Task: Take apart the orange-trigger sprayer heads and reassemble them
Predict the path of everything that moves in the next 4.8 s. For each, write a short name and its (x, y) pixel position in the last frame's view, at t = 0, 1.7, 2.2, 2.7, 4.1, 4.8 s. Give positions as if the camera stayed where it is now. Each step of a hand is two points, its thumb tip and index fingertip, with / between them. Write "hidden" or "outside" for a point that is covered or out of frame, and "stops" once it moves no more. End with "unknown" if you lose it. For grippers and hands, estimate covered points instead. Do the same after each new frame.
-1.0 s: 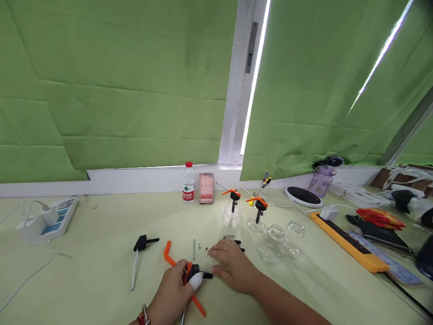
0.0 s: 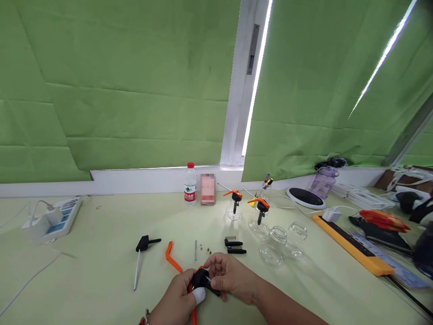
black sprayer head with metal spout: (200, 279) (211, 316) (208, 312) (204, 307) (198, 263) (113, 241)
orange trigger lever: (194, 311) hidden hidden (191, 308) (158, 259) (158, 259)
thin metal rod: hidden hidden (196, 269) (188, 247) stops
right hand: (210, 284)/(206, 267) (206, 301)/(210, 306) (197, 256)/(199, 263) (190, 257)/(194, 264) (194, 276)/(197, 254) (254, 208)/(257, 200)

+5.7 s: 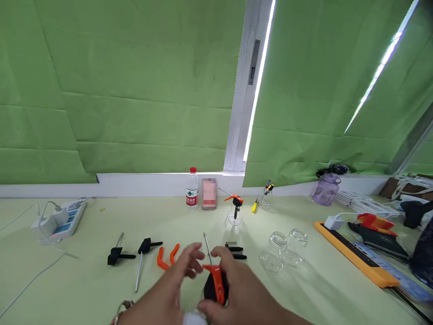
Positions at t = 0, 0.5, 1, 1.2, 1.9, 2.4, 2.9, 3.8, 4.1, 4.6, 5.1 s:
black sprayer head with metal spout: (216, 287) (185, 281) (179, 286) (178, 287) (178, 287) (178, 287) (177, 288) (171, 273) (167, 271) (177, 282) (182, 284)
orange trigger lever: (216, 274) (195, 278) (191, 286) (191, 288) (191, 288) (191, 289) (190, 290) (184, 269) (177, 257) (187, 257) (191, 259)
clear sprayer bottle: (236, 244) (177, 313) (175, 310) (174, 310) (175, 310) (174, 312) (173, 313) (175, 303) (192, 297) (202, 295) (207, 296)
black pump tube: (238, 242) (178, 314) (173, 310) (172, 310) (173, 310) (173, 311) (172, 312) (172, 305) (189, 297) (198, 293) (207, 295)
small brass nozzle tip: (204, 234) (221, 266) (209, 266) (213, 266) (211, 271) (213, 258) hidden hidden (212, 261) stops
left hand: (199, 309)/(197, 243) (187, 292)/(197, 267) (189, 279)/(186, 280) (189, 280)/(186, 280) (189, 281)/(185, 281) (188, 281)/(185, 281) (188, 282)/(185, 281) (179, 263)/(180, 263) (172, 259)/(172, 251) (188, 259)/(185, 280) (189, 264)/(190, 279)
right hand: (207, 304)/(209, 254) (216, 253)/(220, 263) (207, 260)/(210, 270) (207, 265)/(210, 270) (208, 264)/(210, 273) (214, 265)/(213, 265) (216, 264)/(212, 265) (211, 263)/(214, 273) (219, 274)/(198, 296) outside/(209, 299) (219, 319)/(212, 275)

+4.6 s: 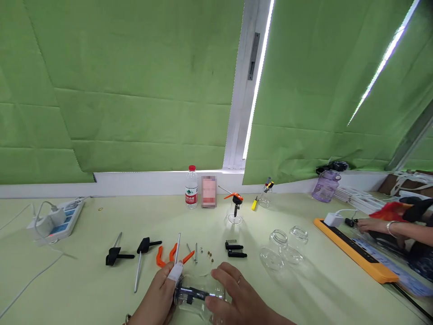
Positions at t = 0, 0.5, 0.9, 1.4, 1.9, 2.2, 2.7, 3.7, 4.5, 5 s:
black sprayer head with metal spout: (177, 284) (181, 286) (187, 295) (191, 306) (185, 287) (185, 291) (193, 309) (193, 274) stops
orange trigger lever: (187, 258) (190, 260) (195, 265) (199, 272) (188, 257) (188, 257) (201, 272) (202, 301) stops
clear sprayer bottle: (202, 296) (207, 297) (211, 302) (243, 304) (302, 287) (293, 269) stops
thin metal rod: hidden hidden hidden hidden (196, 289) (196, 292) (205, 318) hidden hidden hidden
black pump tube: (198, 294) (207, 296) (210, 300) (222, 297) (211, 274) (212, 277) (215, 309) (208, 270) stops
left hand: (188, 260)/(185, 280) (189, 265)/(190, 279) (197, 268)/(195, 287) (199, 273)/(203, 300) (190, 264)/(192, 280) (190, 265)/(191, 282) (196, 275)/(201, 298) (204, 276)/(203, 284) (205, 276)/(203, 283) (203, 275)/(203, 279)
right hand: outside/(210, 300) (220, 320)/(212, 276) (224, 316)/(218, 295) (262, 322)/(251, 323) (299, 300)/(309, 275) (288, 281)/(301, 258) (225, 304)/(216, 299) (212, 276)/(204, 269) (213, 274)/(209, 268) (212, 273)/(209, 269)

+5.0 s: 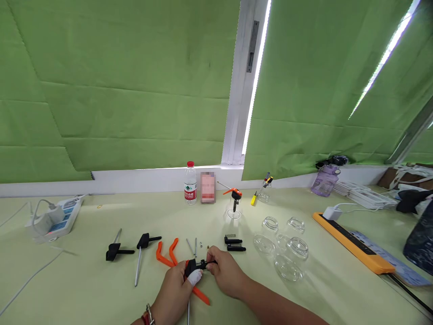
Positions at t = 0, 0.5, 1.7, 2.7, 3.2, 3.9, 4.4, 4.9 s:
black sprayer head with metal spout: (191, 268) (190, 267) (187, 275) (187, 278) (188, 278) (187, 278) stops
orange trigger lever: (199, 293) (198, 293) (188, 308) (192, 314) (193, 313) (192, 314) (192, 313) (183, 315)
thin metal rod: hidden (198, 263) hidden (199, 274) stops
black pump tube: (206, 264) (207, 263) (238, 256) (239, 254) (247, 250) (236, 260) stops
small metal piston cap: hidden hidden (211, 297) (211, 297) (211, 297) (211, 297) (205, 270) (201, 249)
left hand: (201, 269)/(202, 273) (201, 268)/(201, 272) (193, 275)/(183, 284) (191, 285)/(184, 288) (192, 285)/(185, 288) (189, 286)/(184, 287) (189, 285)/(183, 287) (183, 288)/(182, 288)
right hand: (211, 267)/(208, 263) (212, 266)/(208, 261) (237, 258)/(236, 259) (239, 252)/(237, 256) (244, 246)/(245, 255) (238, 263)/(237, 262) (217, 311)/(211, 309) (209, 267)/(200, 253)

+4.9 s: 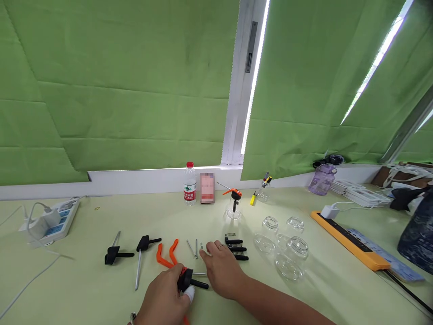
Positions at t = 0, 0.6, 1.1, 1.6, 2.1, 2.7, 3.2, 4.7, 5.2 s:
black sprayer head with metal spout: (185, 279) (196, 285) (200, 311) (191, 274) (210, 248) (170, 255) (99, 250) (100, 255) (100, 255)
black sprayer head with orange trigger: (236, 195) (236, 195) (236, 195) (236, 195) (236, 195) (236, 195) (235, 197) (195, 291) (191, 287)
orange trigger lever: (185, 318) (198, 275) (203, 300) (181, 280) (153, 261) stops
clear sprayer bottle: (233, 216) (233, 216) (233, 216) (233, 216) (233, 216) (233, 216) (231, 216) (194, 319) (189, 318)
thin metal rod: (199, 274) (193, 268) (188, 244) (190, 249) stops
left hand: (184, 290)/(184, 290) (194, 299)/(197, 298) outside (200, 284)/(203, 285) (147, 254)/(153, 258) (178, 259)/(180, 240) (107, 245)/(97, 252) (206, 291)/(208, 284) (203, 283)/(205, 279)
right hand: (210, 268)/(201, 254) (201, 269)/(207, 281) (191, 258)/(188, 262) (191, 268)/(188, 271) (213, 242)/(210, 241) (194, 249)/(190, 237) (234, 201)/(236, 193) (229, 268)/(232, 280) (231, 263)/(229, 282)

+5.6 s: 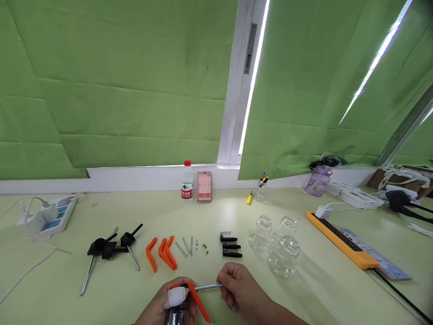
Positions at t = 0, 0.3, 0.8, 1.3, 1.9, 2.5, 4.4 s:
black sprayer head with orange trigger: (179, 292) (179, 287) (179, 285) (162, 271) (153, 263) (163, 286) (173, 303)
clear sprayer bottle: (178, 317) (177, 314) (176, 312) (163, 307) (185, 283) (195, 294) (213, 307)
left hand: (189, 283)/(194, 287) (188, 279)/(193, 281) (186, 277)/(192, 282) (172, 267)/(177, 277) (155, 257)/(162, 245) (175, 266)/(170, 286) (199, 299)/(186, 302)
right hand: (218, 270)/(221, 281) (218, 266)/(222, 280) (217, 270)/(219, 275) (215, 263)/(214, 269) (212, 262)/(193, 281) (206, 320)/(202, 271) (218, 301)/(204, 287)

